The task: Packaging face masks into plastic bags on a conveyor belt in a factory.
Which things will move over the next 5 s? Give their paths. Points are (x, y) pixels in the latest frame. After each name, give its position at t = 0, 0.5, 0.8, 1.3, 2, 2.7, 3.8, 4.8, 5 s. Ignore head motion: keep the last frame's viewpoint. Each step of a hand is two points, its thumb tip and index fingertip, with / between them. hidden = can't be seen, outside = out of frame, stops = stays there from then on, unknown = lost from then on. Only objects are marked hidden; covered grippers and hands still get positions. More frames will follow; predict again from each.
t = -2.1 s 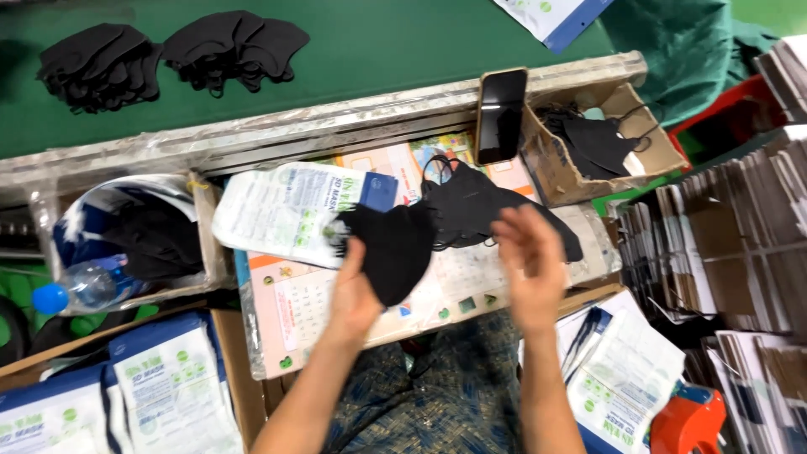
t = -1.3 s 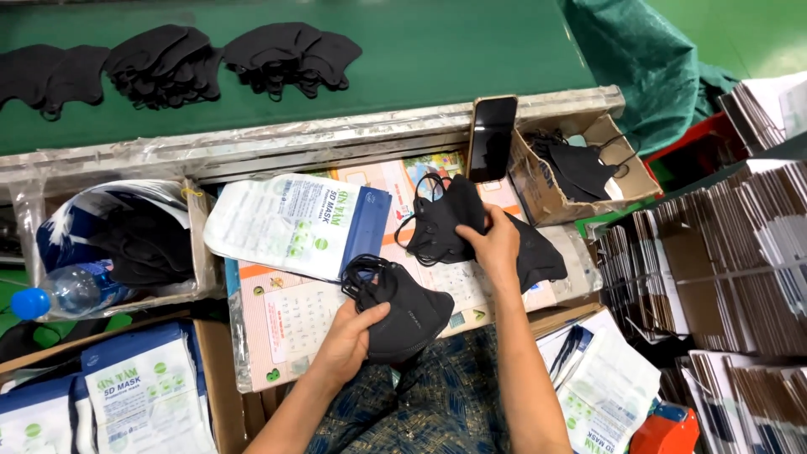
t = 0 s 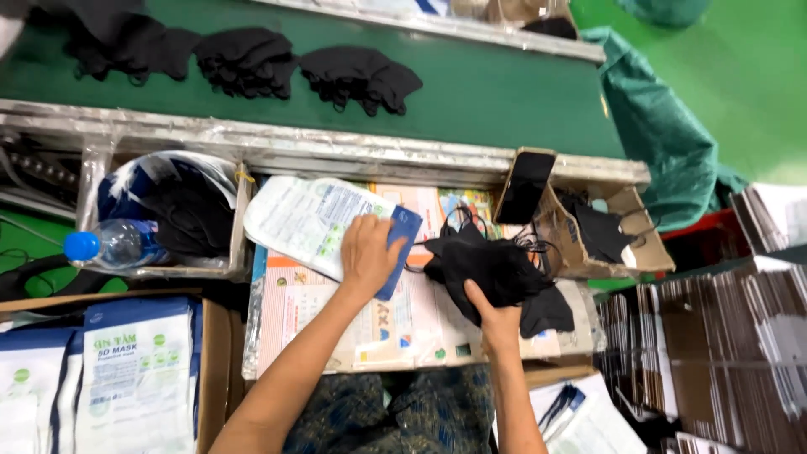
stack of black face masks: (494, 274) (442, 240) (424, 253) hidden hidden hidden hidden hidden hidden
stack of black face masks: (359, 79) (359, 79) (359, 79) (359, 79) (359, 79) (359, 79) (491, 239) (447, 323) (441, 311)
white and blue plastic mask bag: (333, 232) (344, 225) (351, 241) (410, 272) (443, 254) (514, 108) (570, 132) stops
left hand: (408, 243)/(397, 229) (388, 236)/(389, 232) (407, 247)/(403, 199) (443, 280)/(442, 236) (469, 245)/(464, 235) (420, 82)/(380, 28) (452, 252)/(452, 217) (430, 342)/(431, 300) (435, 337)/(430, 302)
right hand: (461, 290)/(475, 270) (420, 254)/(429, 242) (433, 269)/(434, 235) (457, 282)/(454, 264) (475, 250)/(480, 245) (567, 146)/(563, 151) (507, 253)/(506, 223) (450, 349)/(475, 292) (471, 352)/(513, 288)

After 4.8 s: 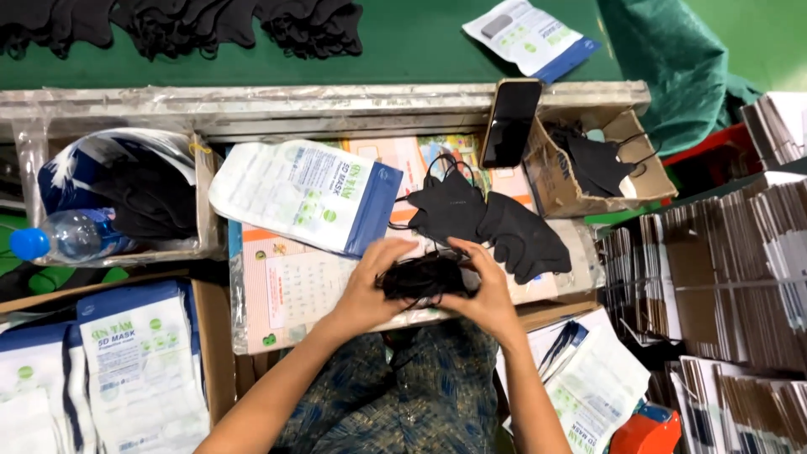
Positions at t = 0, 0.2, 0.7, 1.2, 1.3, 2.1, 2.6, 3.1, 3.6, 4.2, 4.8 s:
stack of black face masks: (424, 276) (419, 264) (442, 285) (437, 279) (436, 277) (475, 234) (424, 190) (442, 215) hidden hidden hidden
white and blue plastic mask bag: (306, 197) (306, 197) (306, 197) (306, 197) (306, 197) (303, 193) (343, 188) (417, 227) (426, 214) (437, 187) (417, 134)
left hand: (414, 296)/(409, 254) (419, 290)/(411, 255) (430, 299)/(407, 230) (423, 290)/(415, 223) (419, 290)/(413, 222) (373, 194)/(367, 186) (350, 177)/(348, 166) (435, 233)/(425, 173) (447, 208)/(448, 188) (450, 169)/(449, 156) (425, 74)/(420, 94)
right hand: (435, 301)/(457, 240) (457, 302)/(496, 231) (453, 282)/(450, 250) (434, 284)/(436, 254) (432, 281)/(437, 240) (451, 246)/(462, 226) (399, 204)/(407, 188) (442, 246)/(439, 227) (471, 215)/(473, 180) (469, 171)/(471, 167) (471, 120)/(477, 115)

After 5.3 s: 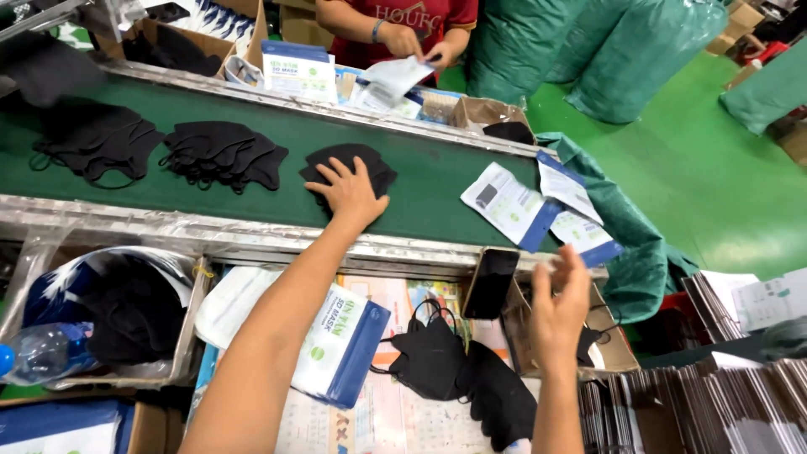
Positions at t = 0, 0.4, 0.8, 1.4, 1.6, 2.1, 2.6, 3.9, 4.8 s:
stack of black face masks: (348, 174) (449, 315) (535, 411) (439, 452) (428, 442) outside outside (455, 426) hidden
white and blue plastic mask bag: (303, 333) (303, 333) (303, 333) (303, 333) (303, 333) (303, 333) (303, 333) (428, 420) (428, 389)
left hand: (382, 198)/(354, 156) (431, 301)/(440, 281) (391, 388)/(401, 361) outside/(420, 424) outside/(405, 402) outside/(410, 397) outside/(439, 443) (441, 442)/(438, 384) (440, 392)/(438, 380)
right hand: (544, 264)/(576, 245) (487, 307)/(512, 265) (550, 416)/(557, 392) outside/(469, 419) outside/(444, 432) outside/(445, 407) outside/(431, 409) (454, 450)/(452, 434) (461, 397)/(466, 393)

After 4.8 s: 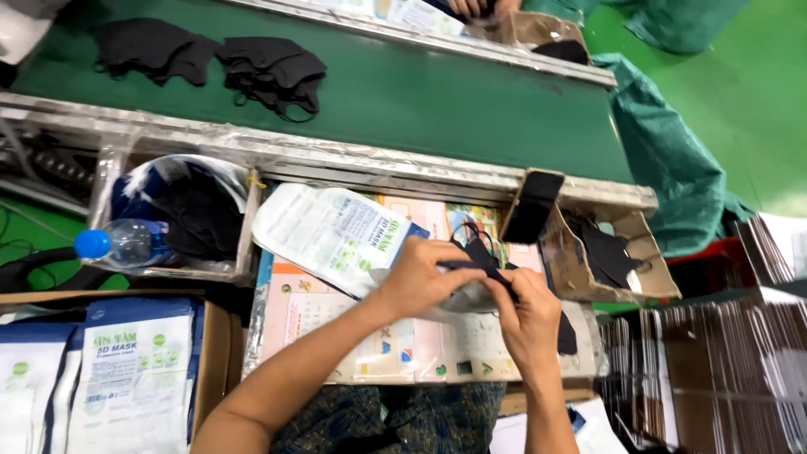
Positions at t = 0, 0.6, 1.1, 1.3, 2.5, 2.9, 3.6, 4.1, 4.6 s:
stack of black face masks: (272, 74) (266, 62) (420, 184) (467, 265) (474, 349) (485, 305) (440, 277) (473, 296) hidden
white and blue plastic mask bag: (456, 285) (501, 113) (593, 123) stops
white and blue plastic mask bag: (338, 238) (338, 238) (338, 238) (338, 238) (338, 238) (341, 244) (396, 275) (433, 308) (450, 296)
left hand: (474, 270)/(471, 262) (315, 104)/(286, 40) (400, 204)/(399, 191) (440, 303)/(457, 250) (471, 370)/(490, 300) (425, 264)/(415, 250) (416, 269)/(417, 225) (457, 320)/(457, 271) (468, 289)/(463, 281)
right hand: (492, 279)/(496, 276) (533, 159)/(564, 136) (440, 240)/(480, 174) (461, 292)/(462, 246) (449, 361)/(468, 314) (458, 312)/(472, 292) (441, 291)/(448, 265) (458, 316)/(462, 296) (482, 294)/(487, 283)

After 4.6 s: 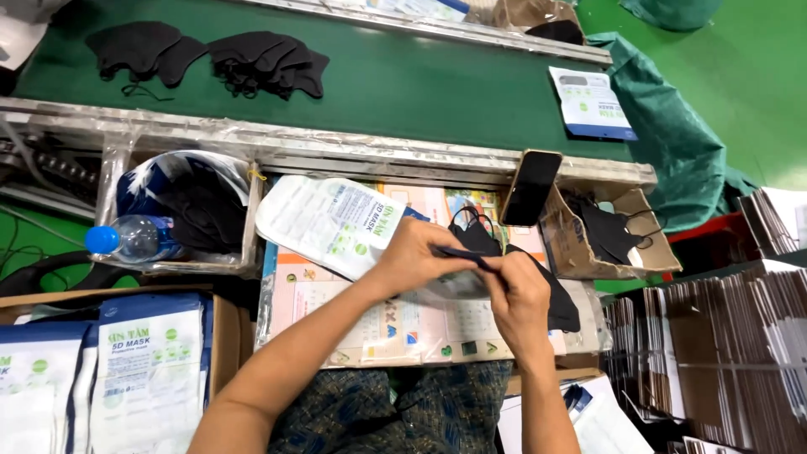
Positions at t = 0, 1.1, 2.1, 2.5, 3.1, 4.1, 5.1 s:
stack of black face masks: (269, 66) (269, 66) (468, 295) (476, 318) outside (479, 343) (458, 271)
white and blue plastic mask bag: (451, 274) (470, 115) (600, 121) stops
white and blue plastic mask bag: (335, 227) (335, 227) (335, 227) (335, 227) (335, 227) (335, 227) (411, 279)
left hand: (469, 268)/(463, 261) (346, 45)/outside (457, 345)/(458, 246) (473, 357)/(462, 265) (424, 332)/(443, 259) (447, 354)/(453, 340) (429, 259)/(429, 224)
right hand: (482, 271)/(487, 261) (530, 125)/(530, 135) (468, 321)/(487, 289) (457, 344)/(478, 314) (563, 334)/(553, 322) (457, 339)/(482, 296) (450, 284)/(464, 265)

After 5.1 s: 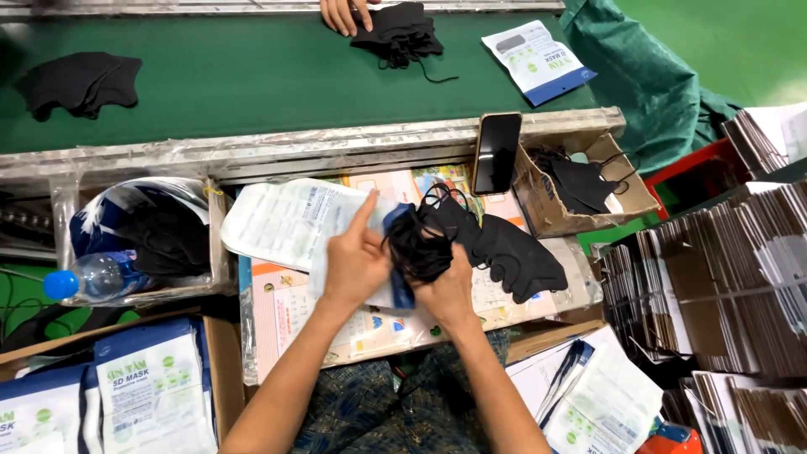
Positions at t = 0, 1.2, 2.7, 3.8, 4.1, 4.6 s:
white and blue plastic mask bag: (366, 262) (450, 277) (494, 51) stops
small pile of black face masks: (520, 259) (520, 259) (498, 268) (462, 272) (421, 248) (427, 283)
left hand: (383, 240)/(376, 204) (455, 268)/(450, 263) (448, 246)/(443, 204) (457, 252)/(459, 235) (421, 235)/(426, 224) (418, 275)/(427, 263)
right hand: (412, 260)/(421, 239) (467, 266)/(475, 264) (503, 253)/(518, 224) (481, 272)/(489, 252) (528, 288)/(535, 256) (448, 276)/(464, 246)

